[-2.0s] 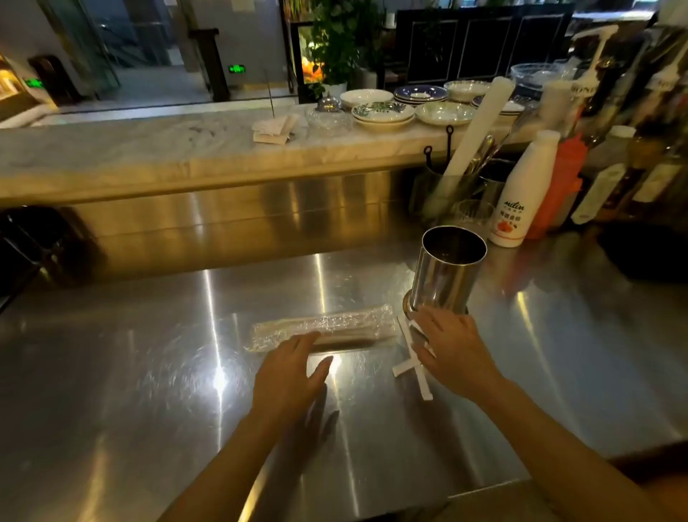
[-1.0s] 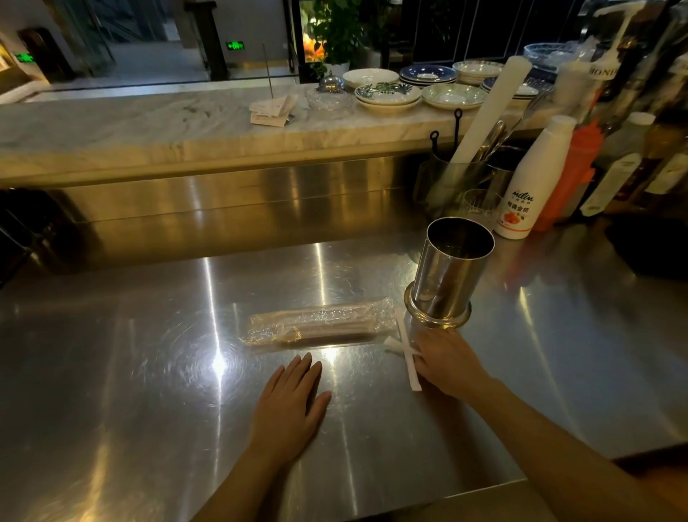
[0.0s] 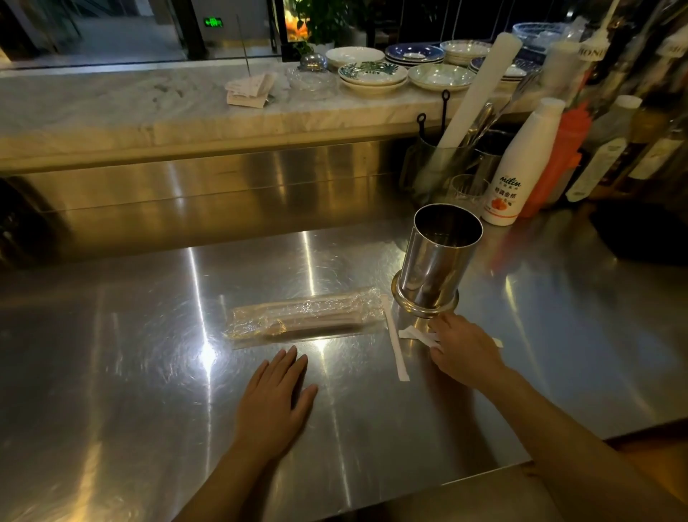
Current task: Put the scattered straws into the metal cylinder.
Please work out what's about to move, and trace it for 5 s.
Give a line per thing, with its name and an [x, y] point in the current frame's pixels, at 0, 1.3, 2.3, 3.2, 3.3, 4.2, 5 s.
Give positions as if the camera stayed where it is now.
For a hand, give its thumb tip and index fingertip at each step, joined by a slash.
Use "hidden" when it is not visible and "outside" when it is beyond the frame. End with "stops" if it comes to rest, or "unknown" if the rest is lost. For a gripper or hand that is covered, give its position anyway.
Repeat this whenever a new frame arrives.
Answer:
small bunch of paper-wrapped straws: [434, 341] [478, 162] [424, 227] [424, 227] hidden hidden hidden
white paper-wrapped straw: [394, 341] [394, 341] [393, 340] [393, 293] [391, 252] hidden hidden
left hand: [314, 381]/[304, 350] [328, 379]/[314, 351] [327, 375]/[313, 344] [325, 375]/[313, 344] [325, 375]/[313, 345] [328, 377]/[314, 353] [298, 320]/[287, 291]
right hand: [430, 341]/[429, 324] [478, 149]/[498, 131] [390, 310]/[389, 307] [384, 277]/[390, 283] [385, 238]/[388, 246] [427, 219]/[432, 206] [315, 326]/[314, 295]

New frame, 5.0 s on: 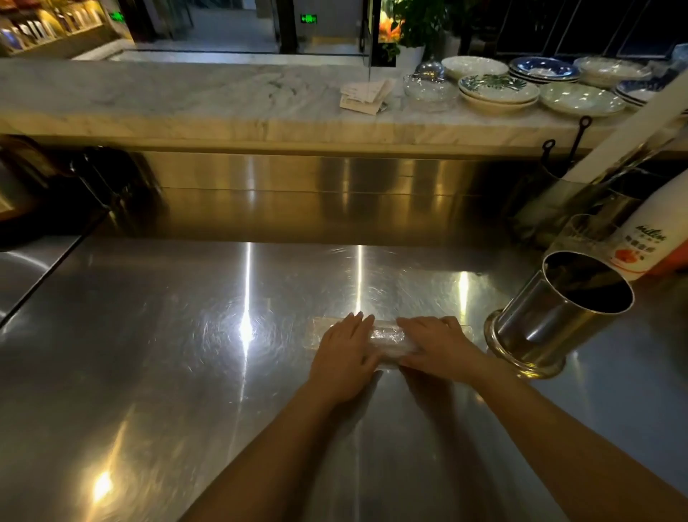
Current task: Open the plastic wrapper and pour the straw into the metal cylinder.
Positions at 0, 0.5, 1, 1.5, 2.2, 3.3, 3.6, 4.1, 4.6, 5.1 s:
clear plastic wrapper: [389, 339] [377, 347] [380, 377] [381, 370] [369, 343] [377, 336] [375, 341] [393, 361] [396, 345] [403, 318]
large bundle of paper-wrapped straws: [389, 341] [377, 349] [380, 382] [386, 385] [385, 403] [383, 427] [379, 423] [382, 442] [384, 429] [388, 415]
left hand: [381, 346]/[372, 311] [358, 364]/[365, 345] [381, 403]/[373, 361] [389, 392]/[374, 375] [382, 390]/[376, 386] [376, 423]/[370, 405] [372, 434]/[370, 399] [410, 313]/[409, 269] [438, 206]/[429, 212] [406, 183]/[401, 194]
right hand: [395, 354]/[395, 319] [381, 358]/[387, 337] [381, 356]/[386, 350] [380, 333]/[388, 338] [397, 280]/[396, 289] [407, 230]/[412, 235] [408, 239]/[429, 250] [407, 236]/[413, 241] [433, 235]/[433, 206] [473, 265]/[480, 241]

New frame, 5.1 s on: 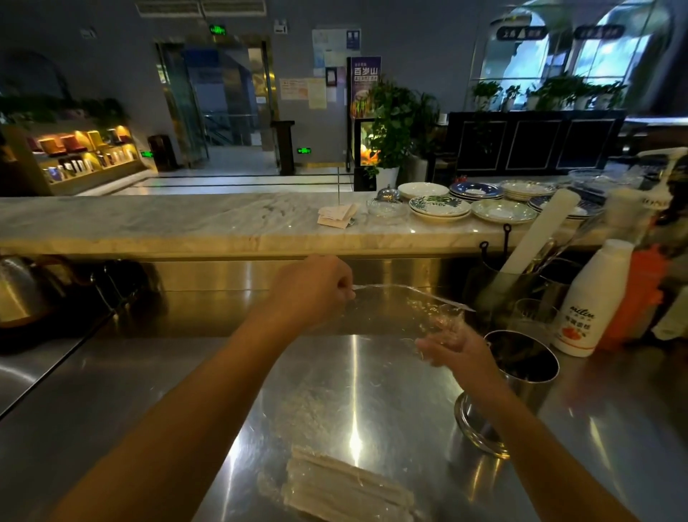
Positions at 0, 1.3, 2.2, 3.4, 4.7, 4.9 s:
clear plastic wrapper: [360, 393] [334, 333] [335, 346] [335, 336] [362, 298] [383, 260]
large bundle of paper-wrapped straws: [348, 490] [381, 416] [400, 381] [369, 388] [377, 367] [405, 335]
left hand: [352, 283]/[350, 291] [366, 236]/[379, 193] [347, 285]/[349, 289] [295, 280]/[297, 281] [399, 237]/[393, 246] [433, 188]/[418, 201]
right hand: [416, 344]/[422, 324] [401, 357]/[399, 353] [433, 332]/[430, 331] [440, 292]/[437, 291] [451, 355]/[451, 349] [473, 345]/[471, 338]

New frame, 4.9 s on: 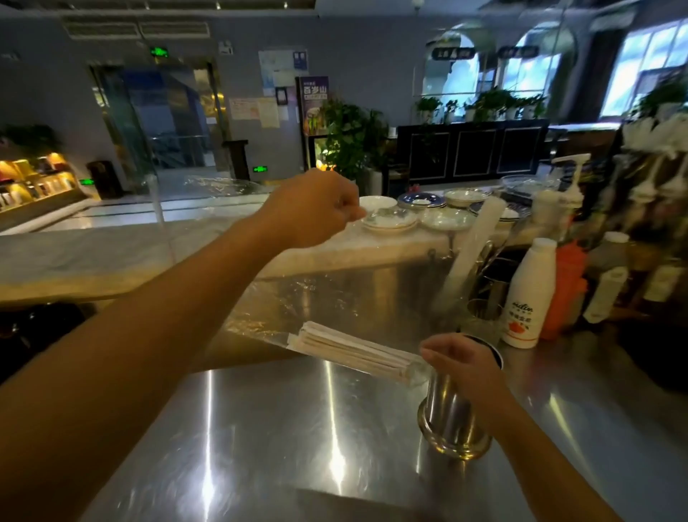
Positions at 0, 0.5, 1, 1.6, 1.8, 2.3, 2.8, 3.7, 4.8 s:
clear plastic wrapper: [328, 280] [408, 243] [555, 259] [660, 270] [650, 268] [608, 262] [567, 249] [565, 256] [517, 234]
large bundle of paper-wrapped straws: [355, 352] [444, 327] [593, 359] outside outside outside [649, 334] [552, 357] [544, 328]
left hand: [366, 207]/[354, 220] [463, 154]/[449, 170] [630, 153]/[605, 167] outside [668, 149]/[656, 160] [580, 168]/[579, 182] [519, 179]/[520, 189] [515, 193]/[516, 197] [448, 212]/[451, 214]
right hand: [422, 353]/[420, 346] [526, 340]/[521, 335] outside outside outside outside outside outside [664, 263]/[657, 265]

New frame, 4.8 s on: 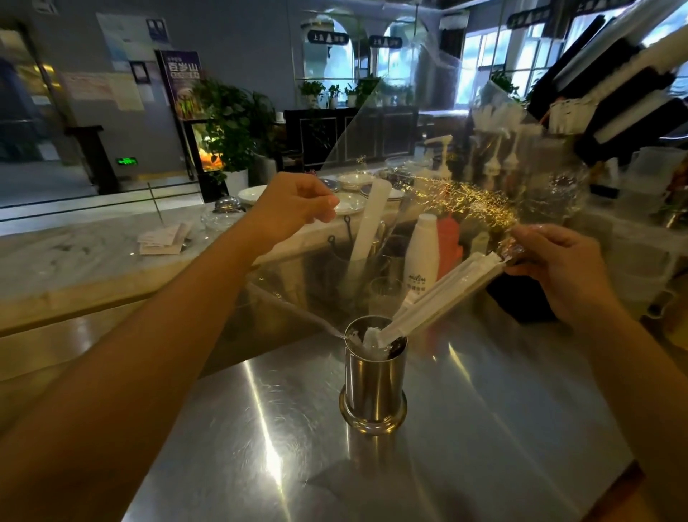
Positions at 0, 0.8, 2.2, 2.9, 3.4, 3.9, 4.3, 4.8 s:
clear plastic wrapper: [403, 215] [380, 231] [358, 231] [375, 234] [372, 294] [373, 295] [377, 292] [337, 307]
large bundle of paper-wrapped straws: [435, 300] [407, 311] [375, 343] stops
left hand: [336, 198]/[339, 200] [309, 206]/[312, 210] [281, 235]/[286, 235] [296, 221]/[301, 225] [295, 245]/[301, 242] [311, 236]/[314, 236] [308, 234]/[309, 228] unknown
right hand: [515, 228]/[511, 231] [480, 230]/[478, 233] [442, 233]/[439, 237] [467, 212]/[464, 214] [439, 269]/[437, 269] [455, 269]/[449, 271] [462, 261]/[456, 266] [425, 263]/[422, 268]

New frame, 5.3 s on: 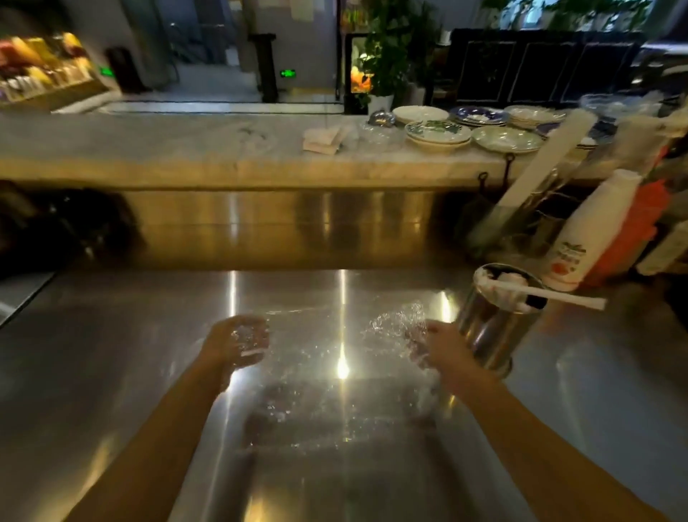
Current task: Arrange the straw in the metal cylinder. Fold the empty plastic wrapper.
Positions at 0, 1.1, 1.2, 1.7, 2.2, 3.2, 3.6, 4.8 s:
clear plastic wrapper: [339, 371] [329, 414] [329, 414] [329, 414] [329, 414] [329, 414] [329, 414] [330, 421]
white paper-wrapped straw: [543, 293] [543, 293] [543, 293] [550, 293] [547, 266] hidden hidden hidden
left hand: [253, 326]/[261, 324] [332, 291]/[331, 291] [376, 285]/[377, 287] [530, 291]/[532, 275] [536, 277]/[526, 281] [502, 269]/[499, 259] [380, 284]/[375, 270] [265, 372]/[256, 372]
right hand: [420, 336]/[406, 332] [451, 332]/[446, 332] [479, 330]/[475, 330] [591, 308]/[600, 303] [572, 249]/[567, 253] [496, 264]/[499, 261] [424, 284]/[424, 270] [386, 357]/[388, 360]

